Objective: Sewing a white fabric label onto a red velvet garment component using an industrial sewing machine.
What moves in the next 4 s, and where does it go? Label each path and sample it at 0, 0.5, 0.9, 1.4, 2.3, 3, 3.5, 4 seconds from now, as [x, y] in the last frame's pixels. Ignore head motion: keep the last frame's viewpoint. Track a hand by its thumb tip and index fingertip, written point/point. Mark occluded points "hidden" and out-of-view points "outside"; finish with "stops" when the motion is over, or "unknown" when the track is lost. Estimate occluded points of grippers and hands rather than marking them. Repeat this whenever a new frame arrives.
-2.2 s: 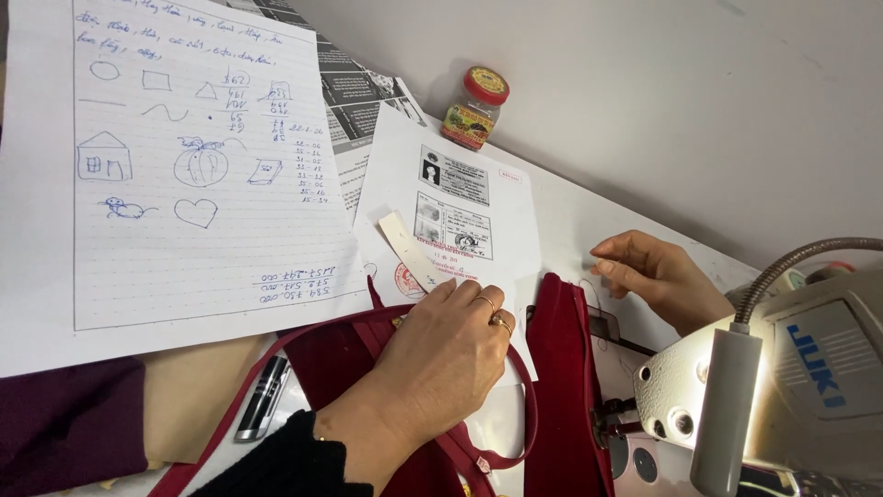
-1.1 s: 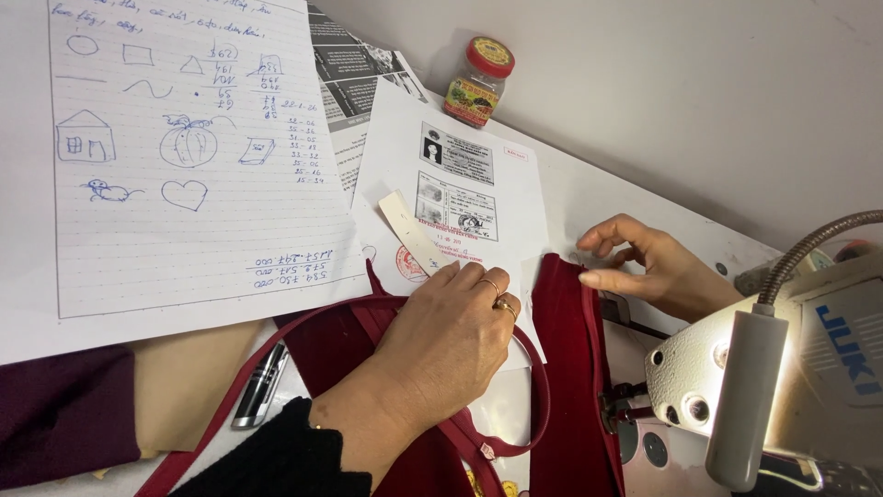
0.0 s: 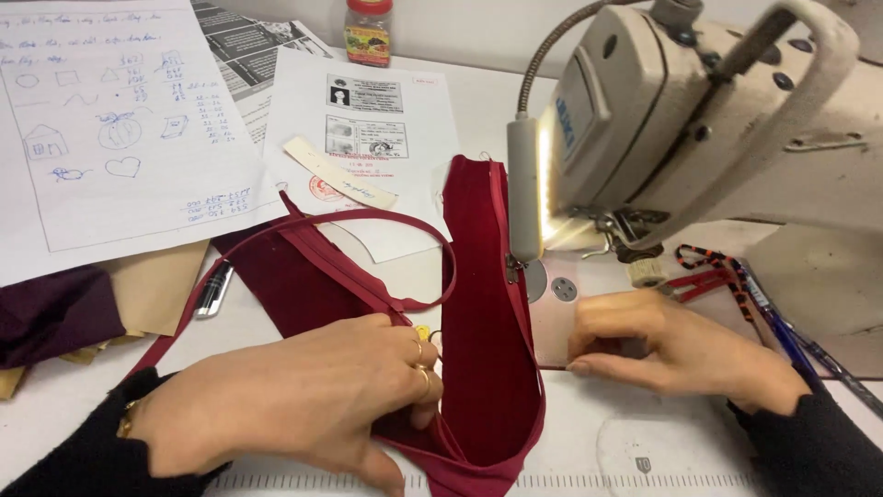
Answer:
red velvet garment piece with zipper: [486, 311] [500, 325] [494, 325] [492, 315] stops
left hand: [402, 486]/[406, 432] outside/[452, 484] [526, 394]/[524, 388] [549, 382]/[526, 389] [536, 397]/[535, 393] [534, 402]/[540, 395] [536, 411]/[539, 400] [513, 410]/[527, 400]
right hand: [575, 369]/[584, 373] [581, 411]/[542, 407] [578, 415]/[537, 409] [580, 422]/[550, 419] [582, 422]/[551, 417] [587, 418]/[552, 412] [591, 434]/[556, 426] [600, 441]/[563, 426]

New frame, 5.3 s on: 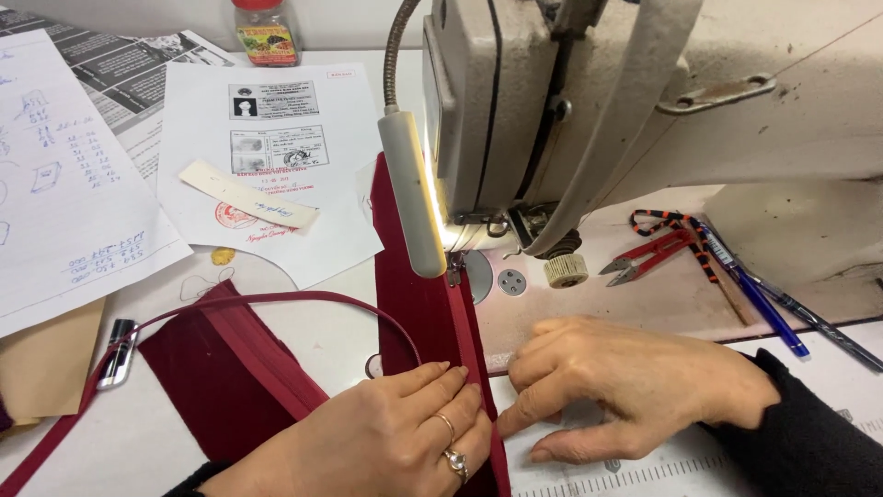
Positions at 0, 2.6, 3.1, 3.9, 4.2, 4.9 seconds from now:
red velvet garment piece with zipper: [429, 322] [450, 302] [453, 298] [442, 321] [431, 321] [432, 318]
right hand: [527, 461]/[496, 449] [568, 428]/[540, 416] [575, 424]/[561, 407] [548, 455]/[508, 439] [536, 462]/[499, 446] [532, 466]/[493, 445]

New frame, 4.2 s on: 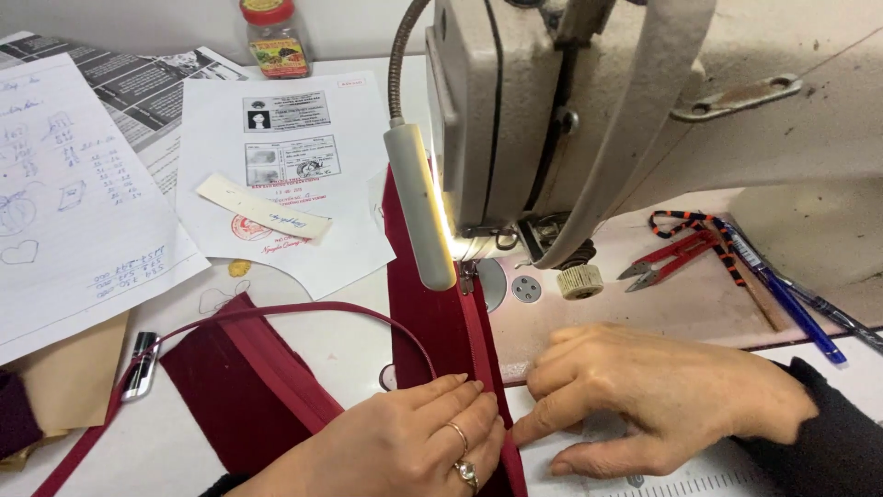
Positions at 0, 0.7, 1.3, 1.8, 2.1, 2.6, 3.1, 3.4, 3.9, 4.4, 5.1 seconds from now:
left hand: [489, 433]/[498, 430] [504, 428]/[497, 424] [500, 425]/[495, 425] [499, 427]/[495, 427] [506, 437]/[494, 429] [500, 438]/[492, 434] [506, 444]/[494, 433] [502, 442]/[494, 435] [502, 442]/[493, 435] [493, 433]/[494, 433] [498, 431]/[493, 431]
right hand: [548, 477]/[511, 458] [544, 481]/[505, 458] [547, 490]/[515, 466] [546, 495]/[520, 475] [548, 496]/[518, 476] [546, 495]/[517, 474] [544, 494]/[515, 474] [546, 494]/[515, 474] outside/[514, 476] [521, 372]/[490, 353] [514, 388]/[486, 369]

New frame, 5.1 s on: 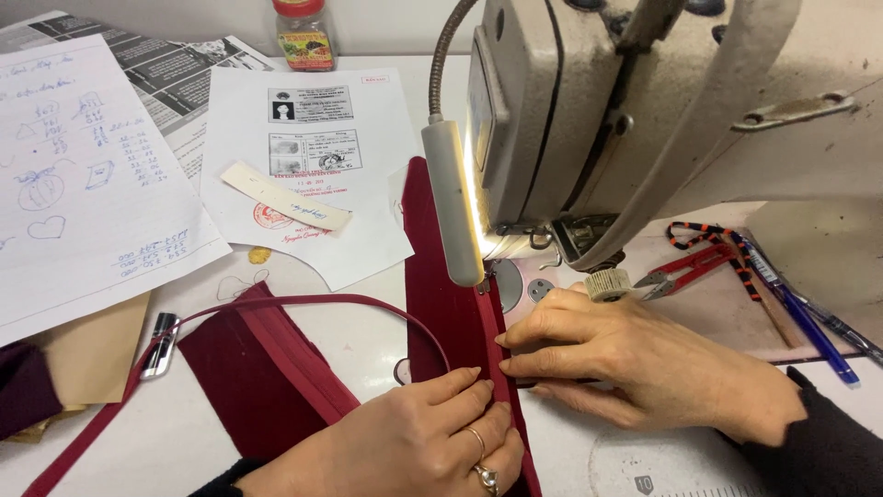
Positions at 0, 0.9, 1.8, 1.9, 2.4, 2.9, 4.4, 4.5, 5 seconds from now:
white fabric label: [286, 199] [283, 204] [433, 318] [431, 317] [490, 364] [492, 360] [485, 353] stops
red velvet garment piece with zipper: [457, 331] [453, 343] [471, 332] [471, 331] [462, 326] [454, 318] [442, 313] stops
left hand: [512, 434]/[506, 434] [316, 232]/[310, 215] [433, 333]/[443, 343] [427, 330]/[439, 346] [490, 403]/[508, 374] [484, 390]/[507, 367] [475, 367]/[487, 352] [475, 370]/[487, 355] [481, 361]/[487, 358]

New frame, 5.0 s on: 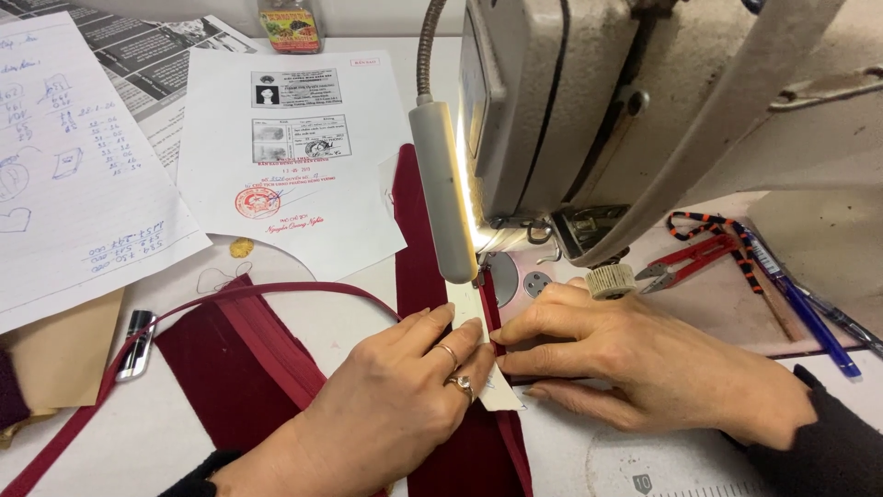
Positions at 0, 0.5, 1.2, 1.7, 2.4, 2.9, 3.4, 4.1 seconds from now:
white fabric label: [477, 342] [477, 340] [476, 347] [396, 279] [399, 275] [398, 274] [398, 277] [398, 283]
red velvet garment piece with zipper: [436, 304] [436, 300] [437, 294] [463, 323] [462, 325] [462, 325] [466, 319] [462, 330]
left hand: [479, 354]/[485, 350] [476, 348]/[480, 351] [479, 358]/[482, 347] [391, 297]/[419, 275] [413, 313]/[438, 301] [420, 317]/[441, 300] [486, 394]/[478, 397] [513, 420]/[503, 406]
right hand: [525, 386]/[501, 375] [526, 389]/[502, 374] [528, 391]/[497, 372] [531, 391]/[497, 373] [531, 378]/[500, 356] [531, 376]/[503, 355] [532, 370]/[508, 349] [536, 360]/[510, 342]

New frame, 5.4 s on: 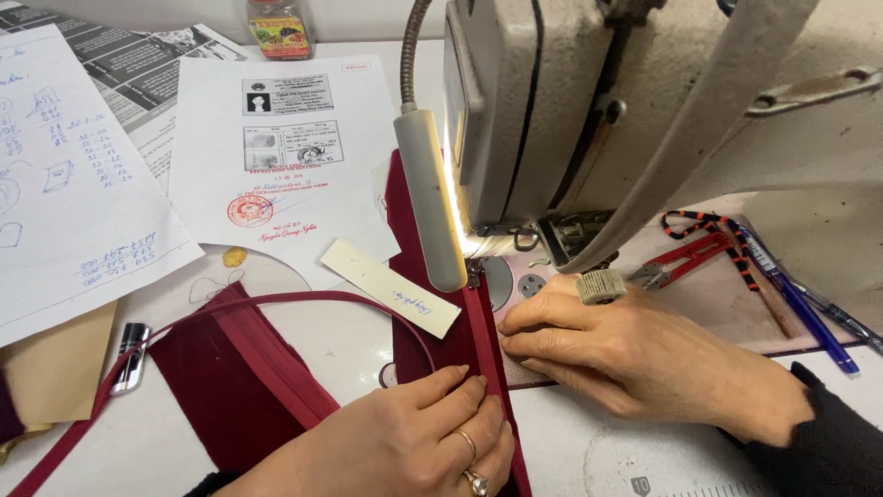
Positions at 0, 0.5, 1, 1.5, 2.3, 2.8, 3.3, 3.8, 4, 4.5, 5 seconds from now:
white fabric label: [390, 287] [390, 287] [390, 287] [390, 287] [390, 287] [390, 287] [390, 287] [390, 287] [390, 287] [363, 338] [367, 371]
red velvet garment piece with zipper: [453, 340] [453, 340] [453, 340] [449, 344] [444, 277] [523, 279] [550, 299] [481, 311] [447, 324] [444, 385] [452, 391]
left hand: [493, 441]/[504, 428] [491, 445]/[502, 428] [492, 441]/[502, 428] [498, 442]/[495, 417] [436, 234]/[455, 216] [433, 228]/[449, 222] [437, 244]/[453, 238] [445, 261]/[461, 217] [422, 283]/[436, 252] [422, 421]/[396, 407] outside
right hand: [529, 370]/[502, 352] [528, 367]/[506, 352] [527, 377]/[492, 356] [522, 385]/[487, 364] [533, 338]/[496, 330] [690, 291]/[664, 282] [728, 314]/[707, 301] [592, 385]/[560, 367] [536, 391]/[500, 371] [528, 457]/[486, 426] [531, 460]/[501, 422]

